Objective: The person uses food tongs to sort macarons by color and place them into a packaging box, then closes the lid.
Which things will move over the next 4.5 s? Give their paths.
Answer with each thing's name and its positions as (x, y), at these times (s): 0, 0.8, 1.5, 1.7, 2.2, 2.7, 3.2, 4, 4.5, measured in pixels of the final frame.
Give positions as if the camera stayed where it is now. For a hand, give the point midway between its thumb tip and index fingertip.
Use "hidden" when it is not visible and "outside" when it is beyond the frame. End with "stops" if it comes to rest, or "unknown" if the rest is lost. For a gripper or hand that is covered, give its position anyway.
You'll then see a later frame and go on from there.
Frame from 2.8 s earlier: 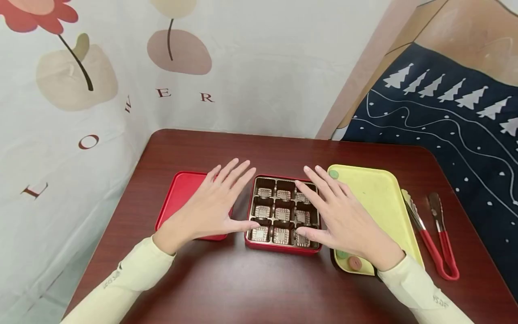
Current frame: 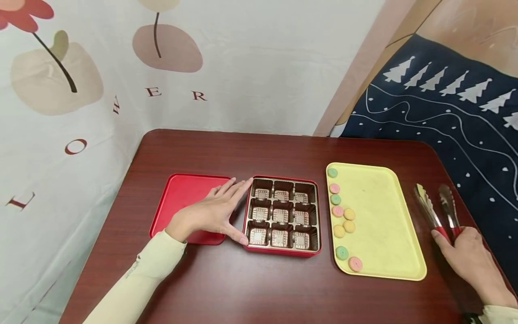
red-handled metal tongs: (444, 227) (430, 224) (398, 233) (396, 233) (395, 235) (393, 234) (384, 230) (341, 249) (340, 256)
yellow macaron: (350, 214) (350, 214) (350, 214) (350, 214) (350, 214) (360, 217) (356, 214) (314, 233) (312, 237)
right hand: (445, 236) (424, 231) (395, 238) (393, 238) (390, 239) (391, 239) (383, 240) (346, 256) (342, 258)

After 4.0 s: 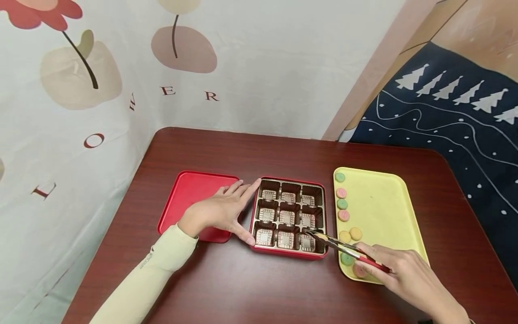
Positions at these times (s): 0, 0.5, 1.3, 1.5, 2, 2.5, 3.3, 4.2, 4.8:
red-handled metal tongs: (350, 251) (348, 255) (349, 258) (353, 256) (367, 254) (389, 257) (397, 261) stops
yellow macaron: (320, 236) (318, 239) (308, 243) stops
yellow macaron: (356, 233) (356, 233) (356, 233) (356, 233) (356, 233) (356, 233) (356, 233) (363, 234) (367, 235)
right hand: (351, 260) (347, 262) (351, 263) (355, 262) (365, 263) (386, 265) (394, 270) stops

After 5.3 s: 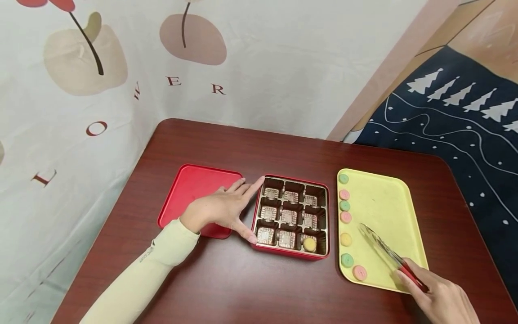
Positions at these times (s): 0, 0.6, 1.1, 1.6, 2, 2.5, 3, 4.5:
red-handled metal tongs: (397, 260) (398, 249) (384, 241) (369, 240) (356, 239) (348, 237) (344, 239) (379, 251)
yellow macaron: (370, 234) (369, 223) (356, 217) (339, 217) (328, 220) (321, 219) (313, 220) (312, 223)
right hand: (394, 269) (396, 259) (380, 250) (364, 248) (354, 248) (347, 246) (341, 244) (376, 263)

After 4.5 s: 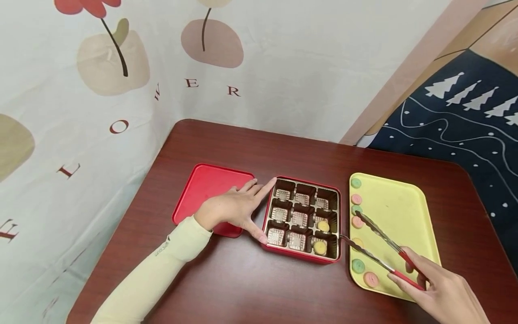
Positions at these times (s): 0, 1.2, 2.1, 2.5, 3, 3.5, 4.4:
red-handled metal tongs: (392, 257) (401, 271) (401, 271) (403, 269) (406, 258) (398, 242) (372, 220)
yellow macaron: (357, 243) (357, 243) (370, 244) (373, 243) (376, 234) (366, 218) (343, 202)
right hand: (388, 270) (401, 280) (401, 277) (402, 276) (403, 266) (395, 250) (371, 228)

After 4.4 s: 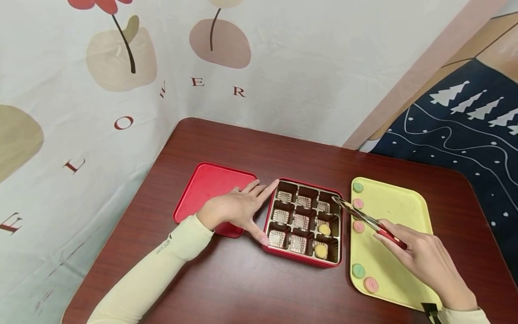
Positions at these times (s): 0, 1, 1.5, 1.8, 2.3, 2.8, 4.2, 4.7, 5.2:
red-handled metal tongs: (374, 225) (354, 215) (353, 215) (354, 216) (356, 218) (366, 220) (401, 247) (402, 256) (401, 259)
yellow macaron: (346, 206) (330, 200) (327, 202) (324, 205) stops
right hand: (373, 233) (354, 222) (353, 223) (354, 225) (357, 225) (363, 227) (397, 255) (398, 266) (398, 267)

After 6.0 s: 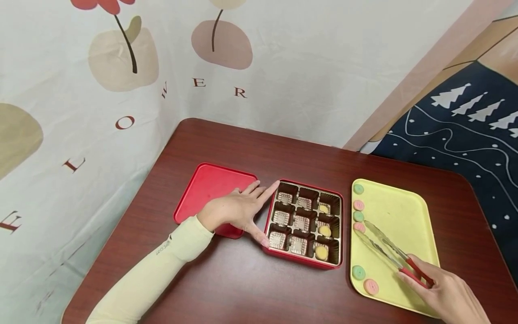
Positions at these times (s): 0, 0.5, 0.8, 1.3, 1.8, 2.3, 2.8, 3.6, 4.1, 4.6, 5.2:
red-handled metal tongs: (401, 261) (400, 261) (399, 261) (400, 260) (401, 254) (391, 236) (366, 222) (348, 219) (346, 217) (347, 217) (353, 217)
pink macaron: (359, 228) (361, 226) (360, 226) (360, 225) (361, 219) (350, 203) (326, 194) (309, 196) (308, 194) (303, 202) (303, 202)
right hand: (396, 268) (395, 267) (395, 268) (396, 267) (399, 262) (387, 243) (365, 229) (345, 224) stops

